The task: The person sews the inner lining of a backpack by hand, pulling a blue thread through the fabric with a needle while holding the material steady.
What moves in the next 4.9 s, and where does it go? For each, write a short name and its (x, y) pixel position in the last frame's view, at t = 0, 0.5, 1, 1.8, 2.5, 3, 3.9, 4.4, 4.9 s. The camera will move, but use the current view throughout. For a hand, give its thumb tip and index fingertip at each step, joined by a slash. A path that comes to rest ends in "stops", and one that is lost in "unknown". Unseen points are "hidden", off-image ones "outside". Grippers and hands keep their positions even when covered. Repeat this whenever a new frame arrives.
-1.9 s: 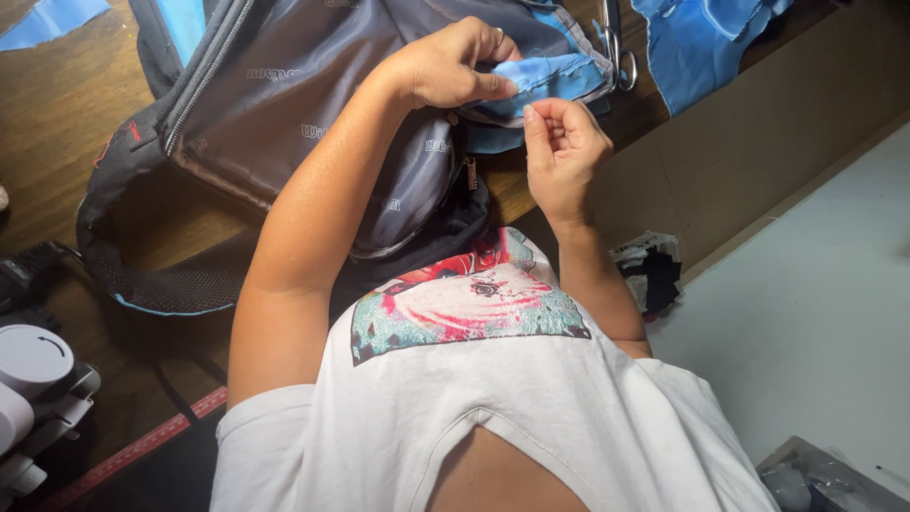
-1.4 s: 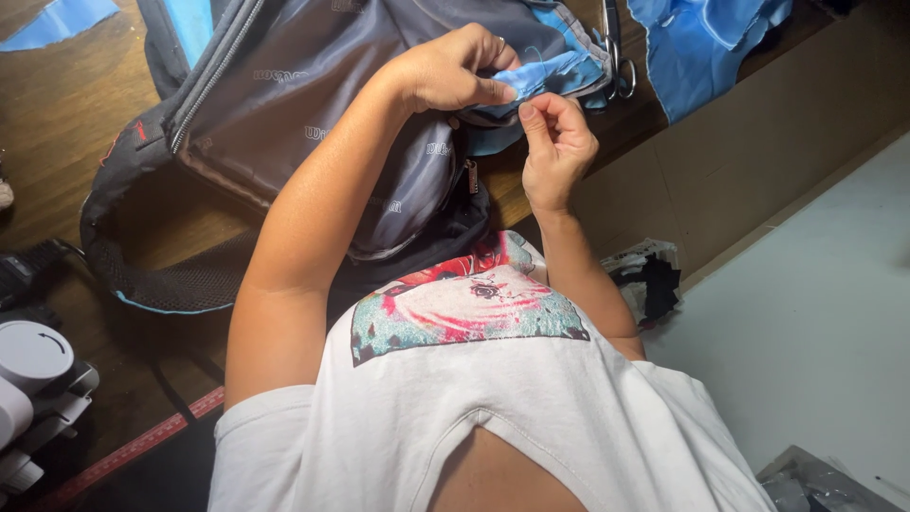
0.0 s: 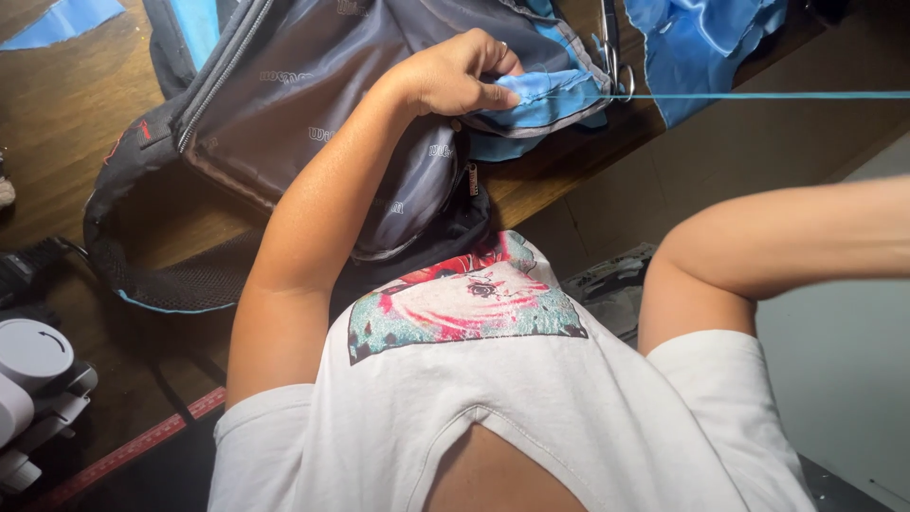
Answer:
sewing needle with blue thread: hidden (765, 45) (543, 95) (533, 67) (521, 94) (518, 97) (521, 112) (518, 108) (526, 71)
left hand: (514, 101)/(509, 101) (511, 106)/(514, 92) (511, 81)/(514, 63) (508, 86)/(519, 73) (490, 87)/(497, 96) (501, 98)/(506, 100) (487, 113)/(501, 115) stops

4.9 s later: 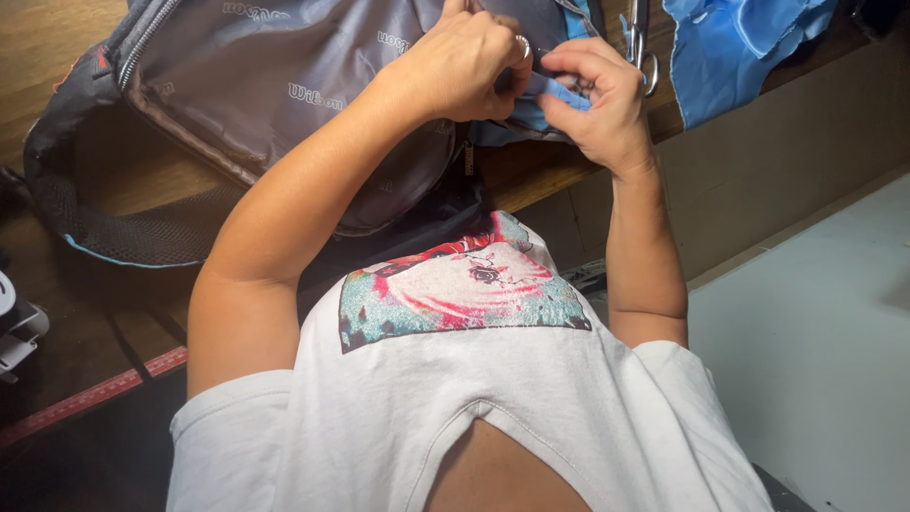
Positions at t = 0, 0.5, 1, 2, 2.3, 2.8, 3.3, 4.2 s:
sewing needle with blue thread: (543, 53) hidden hidden hidden hidden (603, 66) (560, 13) hidden
left hand: (500, 90)/(510, 94) (495, 98)/(507, 97) (501, 98)/(517, 84) (501, 96)/(520, 67) (509, 86)/(512, 79) (529, 63)/(481, 60) (537, 60)/(482, 55) (522, 76)/(506, 76)
right hand: (542, 93)/(542, 63) (586, 113)/(610, 76) (567, 109)/(559, 102) (552, 86)/(554, 88) (584, 55)/(588, 59) (618, 58)/(614, 45) (563, 65)/(548, 59) (545, 73)/(543, 76)

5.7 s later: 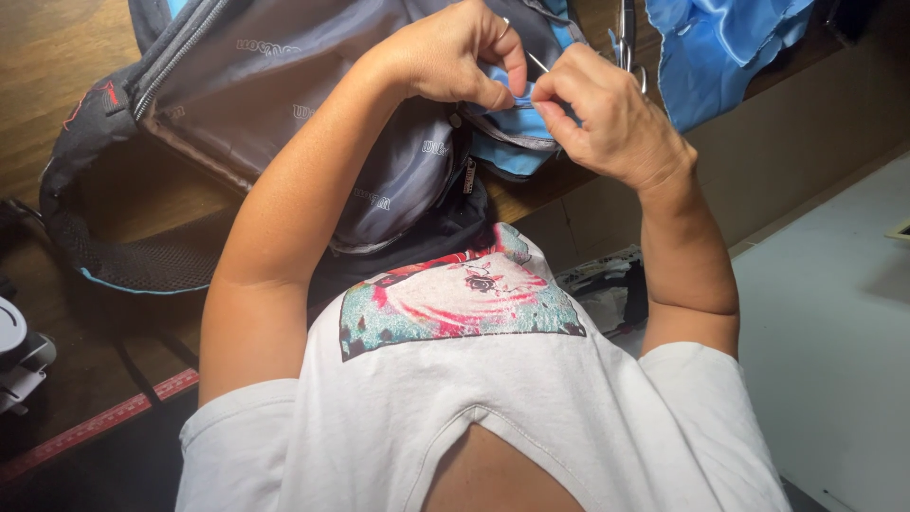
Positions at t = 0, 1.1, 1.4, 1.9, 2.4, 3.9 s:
sewing needle with blue thread: (537, 63) hidden hidden (529, 64) (525, 112) (600, 74)
left hand: (504, 102)/(517, 93) (502, 104)/(516, 96) (503, 106)/(515, 93) (508, 104)/(519, 99) (504, 109)/(508, 104) (511, 95)/(488, 92)
right hand: (542, 98)/(539, 101) (556, 92)/(562, 75) (544, 102)/(537, 99) (534, 108)/(539, 107) (538, 107)/(536, 110) (614, 72)/(619, 58)

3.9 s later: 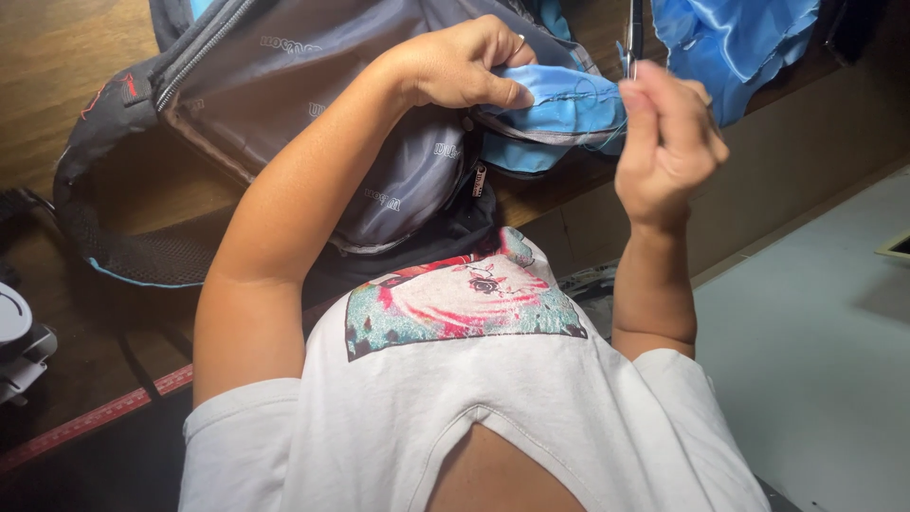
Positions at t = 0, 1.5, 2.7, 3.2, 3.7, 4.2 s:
sewing needle with blue thread: (621, 85) (540, 106) (556, 60) (667, 112) (778, 164) (552, 101)
left hand: (528, 103)/(506, 99) (527, 99)/(494, 85) (532, 102)/(502, 95) (531, 93)/(499, 83) (534, 97)/(509, 92) (535, 95)/(506, 87)
right hand: (635, 84)/(642, 71) (540, 112)/(543, 113) (565, 49)/(565, 63) unknown

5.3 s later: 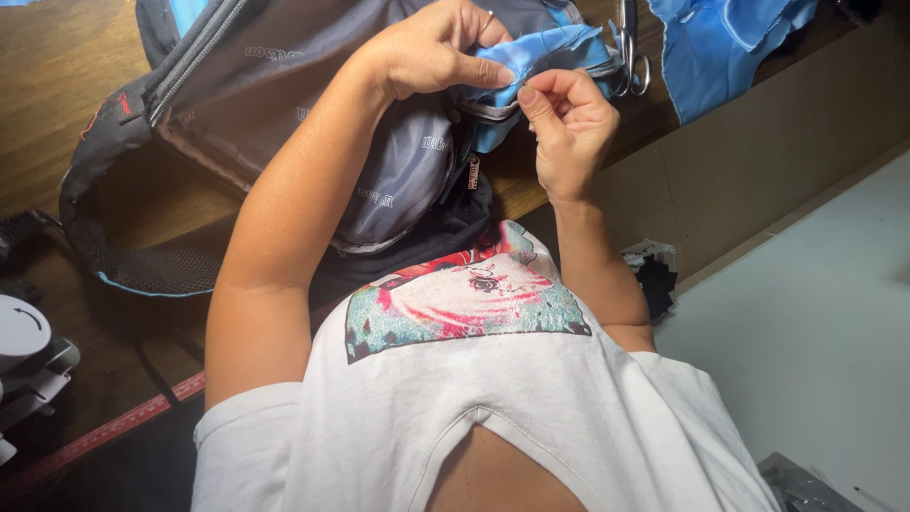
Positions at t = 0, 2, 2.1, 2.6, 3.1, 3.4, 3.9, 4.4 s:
sewing needle with blue thread: (520, 85) (649, 124) (563, 111) (547, 95) (542, 74) (538, 62) (534, 44) (533, 46)
left hand: (513, 83)/(501, 85) (512, 79)/(492, 90) (511, 84)/(491, 86) (508, 114)/(501, 88) (497, 81)/(523, 42) (494, 74)/(517, 69) (498, 91)/(506, 80) (505, 89)/(510, 82)
right hand: (523, 86)/(531, 89) (720, 111)/(744, 119) (571, 116)/(570, 116) (554, 103)/(563, 75) (525, 81)/(522, 86) (513, 82)/(524, 81) stops

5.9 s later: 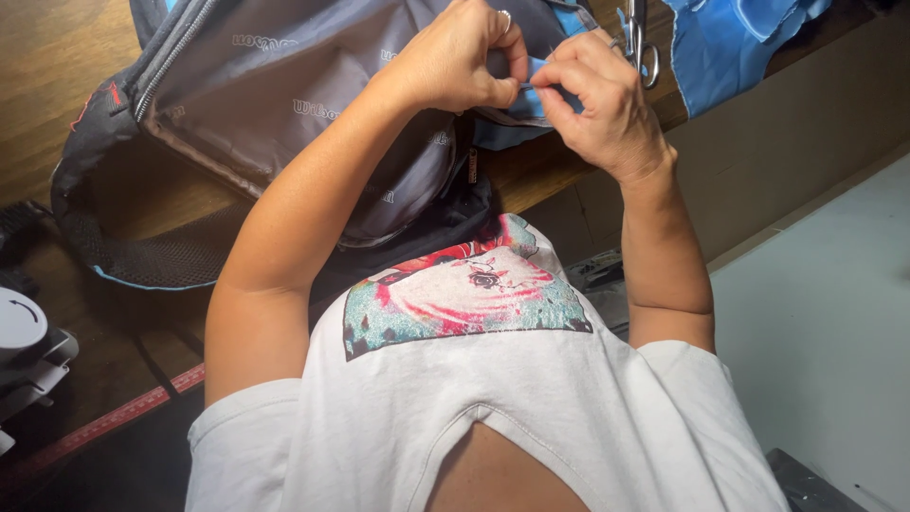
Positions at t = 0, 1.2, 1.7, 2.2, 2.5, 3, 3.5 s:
left hand: (500, 91)/(513, 85) (522, 87)/(491, 80) (521, 88)/(509, 78) (526, 87)/(506, 80) stops
right hand: (543, 77)/(540, 81) (584, 93)/(602, 73) (542, 96)/(547, 107) (547, 98)/(550, 111) (535, 89)/(537, 100) (539, 88)/(537, 98) (539, 92)/(543, 84)

